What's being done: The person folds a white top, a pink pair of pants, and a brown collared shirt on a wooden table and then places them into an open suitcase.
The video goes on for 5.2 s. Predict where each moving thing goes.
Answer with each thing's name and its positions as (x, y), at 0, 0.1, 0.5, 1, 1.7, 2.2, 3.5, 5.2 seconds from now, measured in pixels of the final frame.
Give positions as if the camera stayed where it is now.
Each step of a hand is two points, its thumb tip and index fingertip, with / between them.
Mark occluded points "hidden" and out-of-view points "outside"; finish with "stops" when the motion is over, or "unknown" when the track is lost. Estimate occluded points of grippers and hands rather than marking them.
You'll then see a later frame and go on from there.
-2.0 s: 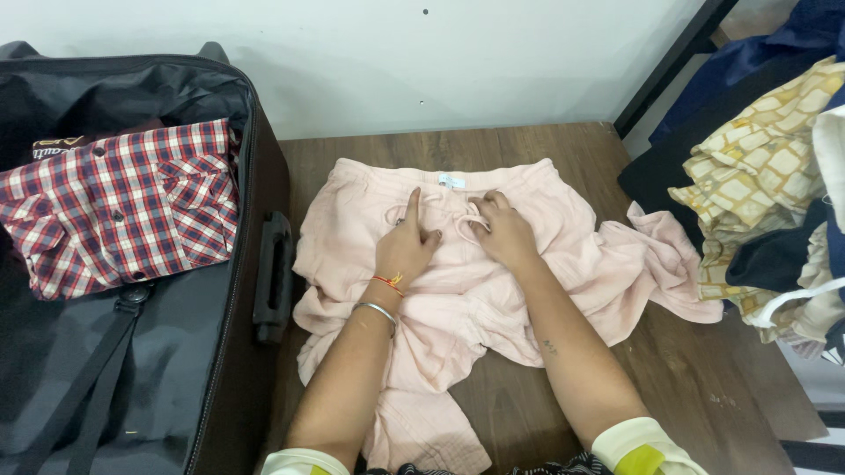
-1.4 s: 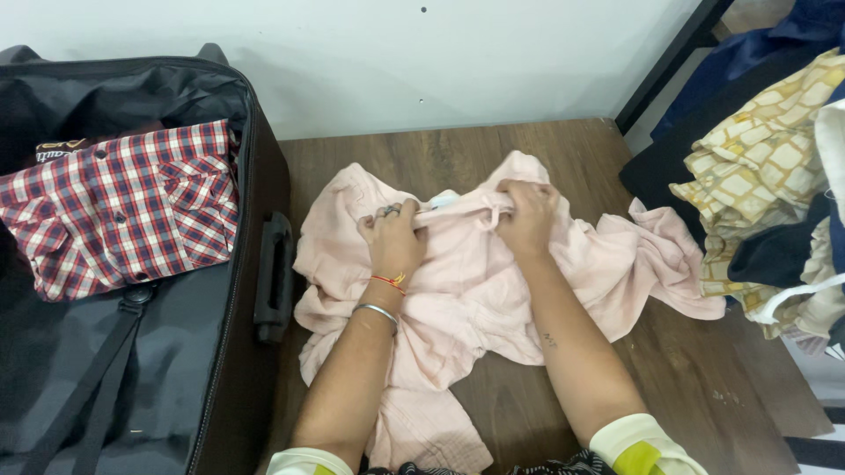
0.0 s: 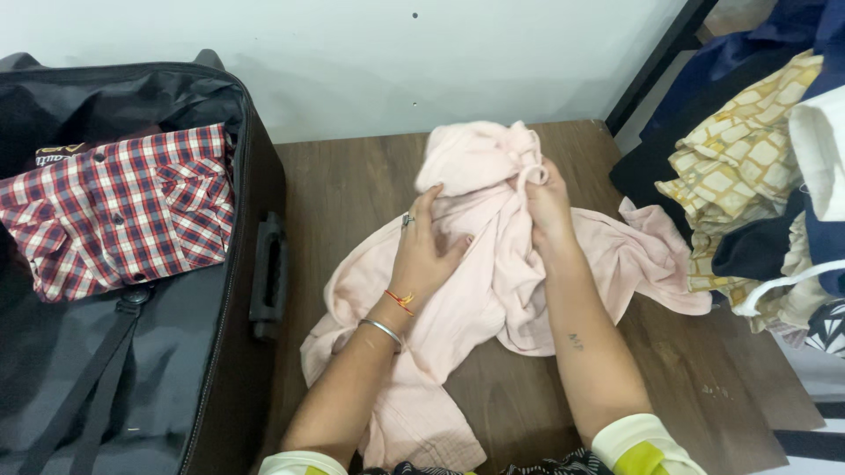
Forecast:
pink drawstring pants: (482, 251) (504, 232) (473, 214) (460, 188) (465, 221) (461, 228) (480, 195) hidden
left hand: (464, 243)/(433, 188) (481, 250)/(445, 196) (506, 202)/(520, 206) (509, 149)/(515, 178) (466, 214)/(459, 189) (442, 230)/(448, 215) (472, 274)/(469, 237) (478, 240)/(482, 223)
right hand: (510, 179)/(514, 155) (529, 158)/(534, 135) (489, 166)/(497, 119) (486, 218)/(495, 190) (564, 291)/(556, 219) (469, 257)/(483, 207) (589, 102)/(543, 107) unknown

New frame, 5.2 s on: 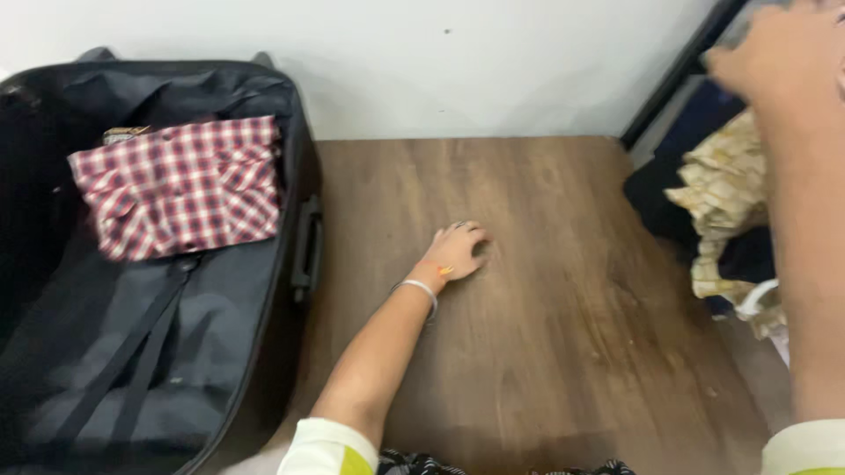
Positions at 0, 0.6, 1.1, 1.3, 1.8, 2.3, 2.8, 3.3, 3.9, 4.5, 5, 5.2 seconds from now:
red plaid shirt: (182, 187) (152, 220) (160, 253) (181, 307) (189, 311) stops
brown collared shirt: (125, 133) (125, 133) (125, 133) (125, 133) (154, 198) (149, 135) (345, 122) (494, 227) (480, 230) (466, 264) (466, 258) (462, 255)
left hand: (479, 253)/(483, 238) (237, 166)/(212, 145) (242, 231)/(209, 207) (247, 264)/(206, 247) (241, 233)/(199, 172) (167, 173)/(123, 127) (350, 148)/(376, 104) (463, 230)/(465, 219) (472, 246)/(473, 224) (450, 248)/(441, 261) (463, 249)/(464, 224) (467, 250)/(461, 229)

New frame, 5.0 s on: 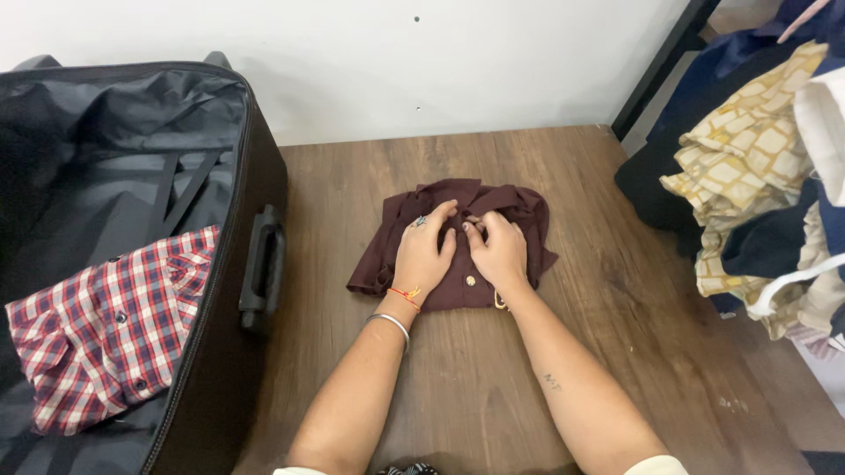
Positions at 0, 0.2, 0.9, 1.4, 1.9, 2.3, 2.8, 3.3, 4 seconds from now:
left hand: (454, 232)/(454, 204) (458, 234)/(451, 210) (458, 231)/(445, 216) (459, 235)/(453, 220) (466, 238)/(453, 226) stops
right hand: (467, 227)/(477, 229) (465, 225)/(470, 223) (469, 220)/(474, 223) (460, 222)/(465, 220) (468, 219)/(468, 216) (477, 216)/(478, 220) (465, 223)/(465, 222) stops

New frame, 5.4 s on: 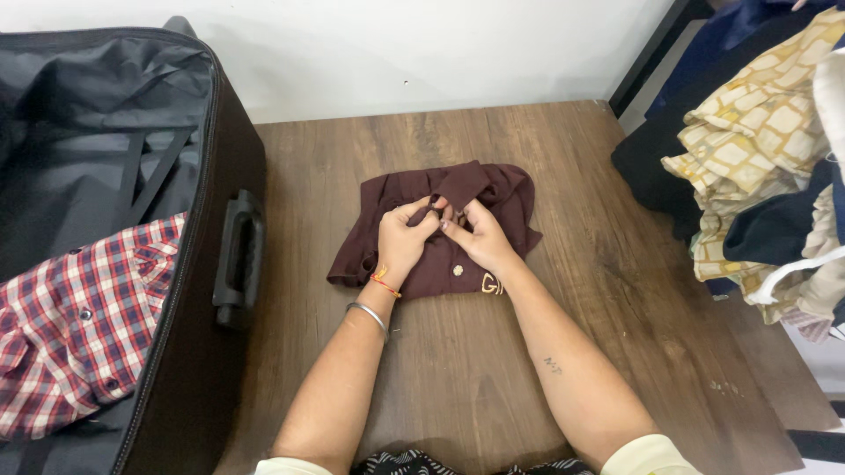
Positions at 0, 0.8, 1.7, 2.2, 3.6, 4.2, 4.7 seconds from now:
left hand: (435, 214)/(436, 200) (436, 208)/(438, 199) (444, 213)/(433, 206) (440, 216)/(436, 205) (443, 220)/(441, 205) (393, 209)/(383, 177) (420, 245)/(393, 225)
right hand: (440, 225)/(440, 208) (440, 223)/(450, 206) (449, 214)/(455, 212) (447, 223)/(451, 215) (452, 210)/(456, 206) (500, 178)/(507, 176) (485, 239)/(503, 233)

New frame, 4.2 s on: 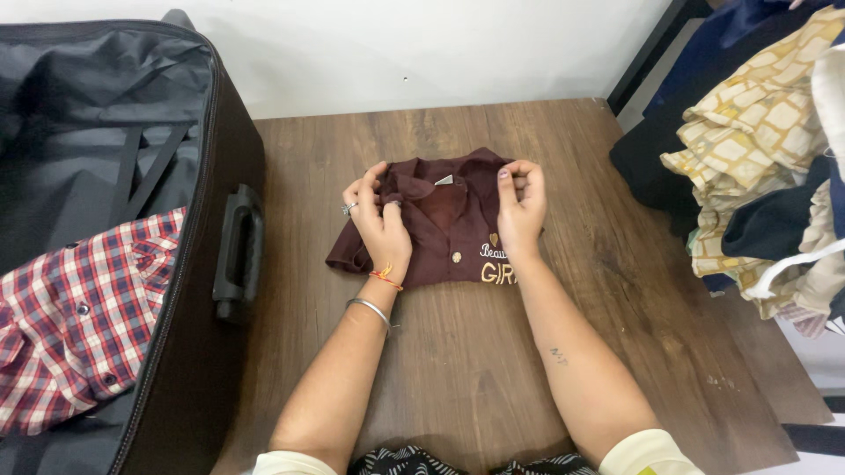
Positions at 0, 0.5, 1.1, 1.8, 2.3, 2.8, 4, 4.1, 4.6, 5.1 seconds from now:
brown collared shirt: (438, 222) (445, 219) (467, 232) (437, 259) (436, 251) stops
left hand: (393, 204)/(383, 172) (420, 240)/(393, 221) (409, 206)/(394, 176) (424, 231)/(411, 226) (416, 211)/(415, 194) (426, 205)/(418, 192) (424, 204)/(424, 195) (427, 204)/(423, 197) (422, 202)/(417, 200) (411, 188)/(409, 187)
right hand: (500, 174)/(508, 172) (485, 235)/(503, 229) (539, 194)/(539, 149) (433, 241)/(449, 244) (430, 219)/(430, 203) (431, 195)/(437, 194) (434, 186)/(437, 187) (435, 186)/(437, 187) (418, 195)/(433, 196) (449, 172)/(448, 183)

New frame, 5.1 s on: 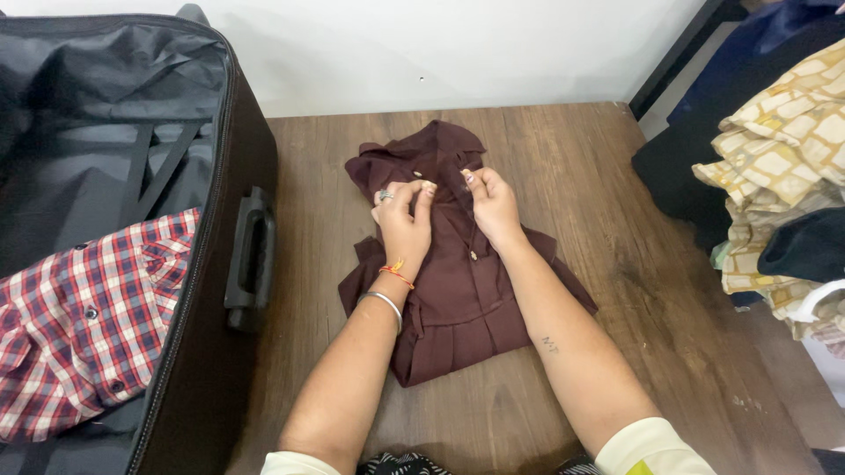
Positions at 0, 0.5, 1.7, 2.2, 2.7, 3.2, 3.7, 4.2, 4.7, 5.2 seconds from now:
brown collared shirt: (453, 257) (459, 251) (407, 209) stops
left hand: (430, 191)/(428, 190) (451, 215)/(451, 189) (436, 205)/(430, 199) (441, 198)/(426, 198) (434, 204)/(423, 197) (442, 209)/(435, 205) (450, 210)/(438, 208) (455, 205)/(441, 203) (448, 195)/(441, 195) (429, 185)/(419, 186)
right hand: (468, 176)/(466, 187) (502, 164)/(495, 175) (442, 209)/(444, 192) (453, 191)/(456, 189) (440, 207)/(446, 196) (445, 201)/(451, 195) (451, 193)/(455, 193) (455, 191)/(459, 191) (475, 176)/(477, 177) (453, 196)/(477, 183)

